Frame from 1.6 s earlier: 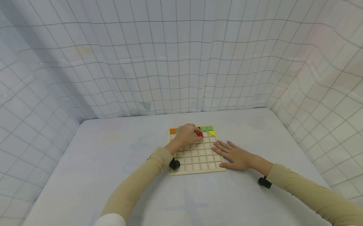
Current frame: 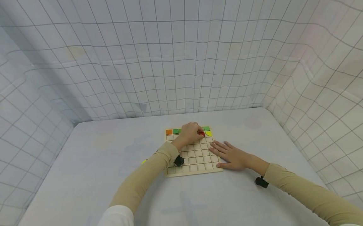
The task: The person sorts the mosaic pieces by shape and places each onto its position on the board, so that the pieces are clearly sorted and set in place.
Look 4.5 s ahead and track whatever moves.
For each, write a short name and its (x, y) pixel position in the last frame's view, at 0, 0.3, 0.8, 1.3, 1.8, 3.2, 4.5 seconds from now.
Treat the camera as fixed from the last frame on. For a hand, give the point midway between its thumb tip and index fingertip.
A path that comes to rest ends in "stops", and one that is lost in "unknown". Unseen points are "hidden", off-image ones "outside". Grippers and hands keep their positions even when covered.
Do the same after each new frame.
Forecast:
left hand: (197, 134) (196, 134) (196, 133) (189, 132) (179, 132) (154, 145) (155, 155)

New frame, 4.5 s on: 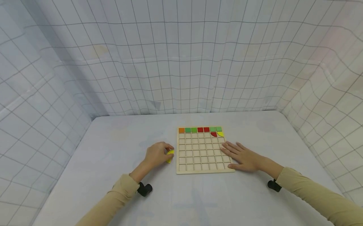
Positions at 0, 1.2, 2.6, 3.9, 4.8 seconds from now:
yellow quarter-circle mosaic piece: (171, 153) (169, 150) (170, 150) (184, 145) (199, 142)
left hand: (168, 152) (162, 150) (166, 151) (180, 146) (195, 143)

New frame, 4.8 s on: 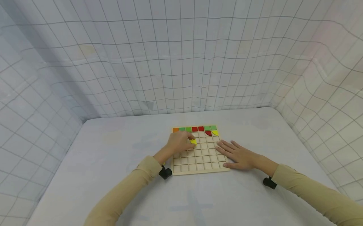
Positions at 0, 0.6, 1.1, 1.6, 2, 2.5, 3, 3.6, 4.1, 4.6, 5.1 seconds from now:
yellow quarter-circle mosaic piece: (193, 142) (198, 135) (201, 133) stops
left hand: (190, 143) (194, 136) (197, 134) (198, 134) (198, 134) (198, 133) (198, 133) (190, 131) (181, 133) (173, 137) (165, 143)

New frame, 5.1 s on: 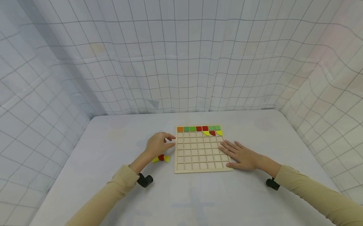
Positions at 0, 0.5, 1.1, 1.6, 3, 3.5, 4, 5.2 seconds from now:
yellow quarter-circle mosaic piece: (167, 159) (167, 159) (167, 158) (167, 158) (167, 158) (167, 156) (171, 150) (192, 136)
left hand: (170, 141) (164, 150) (162, 158) (163, 158) (162, 159) (163, 157) (167, 152) (187, 137)

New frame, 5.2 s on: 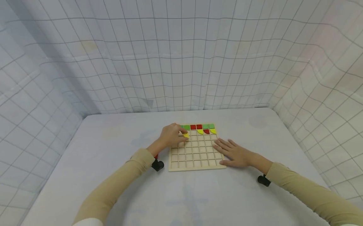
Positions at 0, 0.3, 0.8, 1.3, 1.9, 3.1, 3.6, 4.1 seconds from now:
yellow quarter-circle mosaic piece: (186, 135) (189, 133) (194, 132) stops
left hand: (182, 136) (185, 134) (189, 132) (189, 132) (191, 132) (189, 132) (188, 131) (185, 131)

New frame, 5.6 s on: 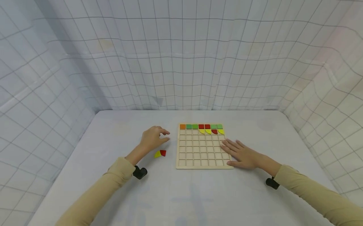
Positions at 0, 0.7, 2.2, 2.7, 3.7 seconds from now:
left hand: (164, 137) (156, 147) (159, 153) stops

